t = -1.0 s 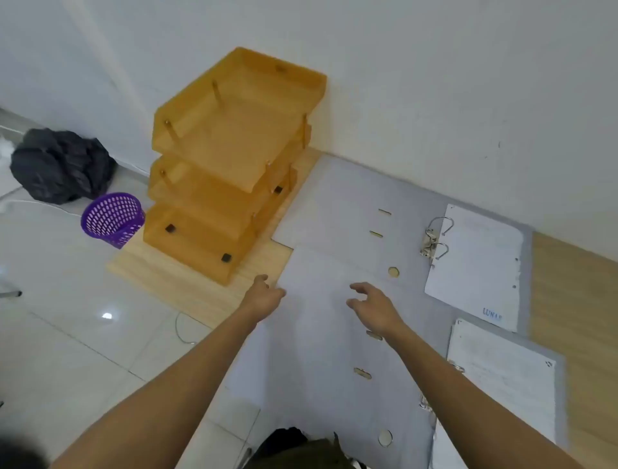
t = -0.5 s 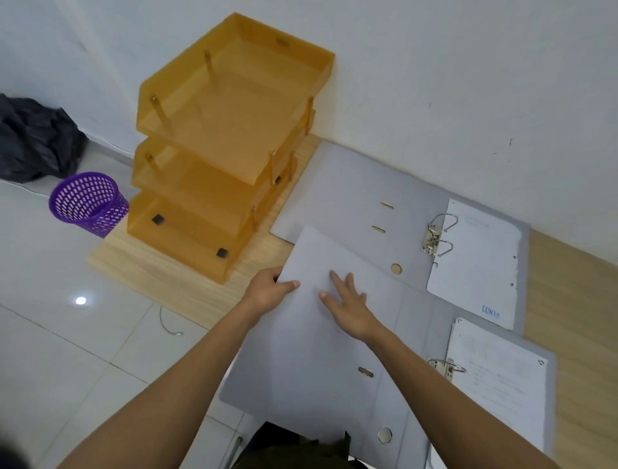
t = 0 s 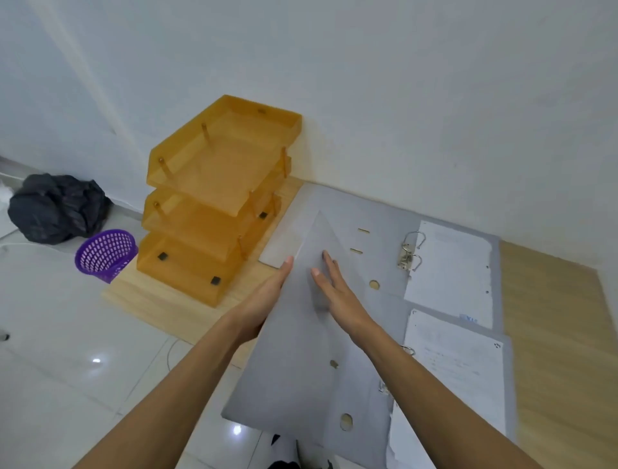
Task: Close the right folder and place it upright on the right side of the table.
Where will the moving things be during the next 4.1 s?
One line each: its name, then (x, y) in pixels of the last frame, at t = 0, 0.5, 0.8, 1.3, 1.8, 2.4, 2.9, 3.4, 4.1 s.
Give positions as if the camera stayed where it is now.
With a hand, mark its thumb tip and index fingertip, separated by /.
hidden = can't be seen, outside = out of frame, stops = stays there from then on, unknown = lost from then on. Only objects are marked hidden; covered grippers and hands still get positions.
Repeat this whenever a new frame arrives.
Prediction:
grey lever arch folder: (372, 363) (443, 415) (444, 398) (450, 402) (451, 405) (522, 393) outside outside outside
left hand: (297, 257)/(322, 269) (430, 337)/(416, 310) (411, 362)/(382, 334) (411, 386)/(382, 367) (419, 364)/(405, 380) (570, 382)/(563, 378) outside outside outside
right hand: (313, 266)/(326, 248) (440, 316)/(463, 286) (501, 377)/(542, 338) (468, 418)/(476, 381) (461, 410)/(472, 386) (584, 363)/(554, 347) outside outside outside

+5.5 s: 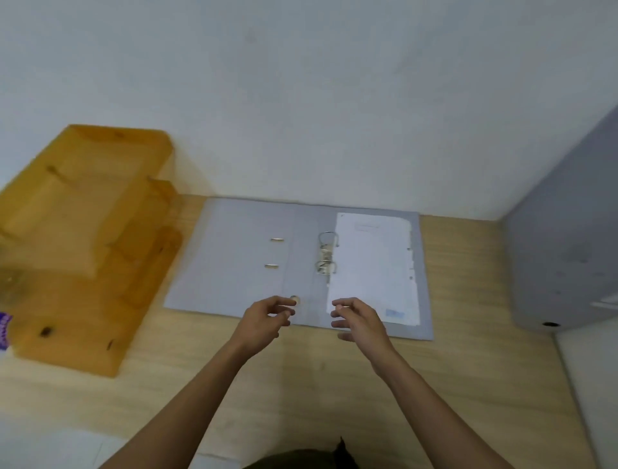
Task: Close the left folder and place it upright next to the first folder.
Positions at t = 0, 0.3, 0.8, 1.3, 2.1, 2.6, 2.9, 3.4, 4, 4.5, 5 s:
grey lever arch folder: (304, 263) (304, 263) (305, 276) (295, 299) (305, 293) (345, 299) (348, 309) (348, 310) (381, 298) (461, 253) (540, 266)
left hand: (285, 311)/(295, 306) (220, 319)/(228, 310) (189, 323)/(170, 308) (176, 328)/(171, 320) (217, 250)/(255, 235) (305, 309)/(284, 284) (311, 328)/(285, 297) (314, 325)/(298, 307) (392, 305)/(395, 299) (486, 334)/(469, 271) (554, 348)/(526, 269)
right hand: (340, 306)/(331, 306) (265, 287)/(264, 284) (245, 320)/(259, 298) (210, 326)/(223, 308) (223, 252)/(252, 209) (378, 296)/(385, 259) (365, 315)/(384, 276) (347, 348)/(356, 319) (397, 282)/(404, 267) (505, 299)/(524, 255) (578, 351)/(587, 317)

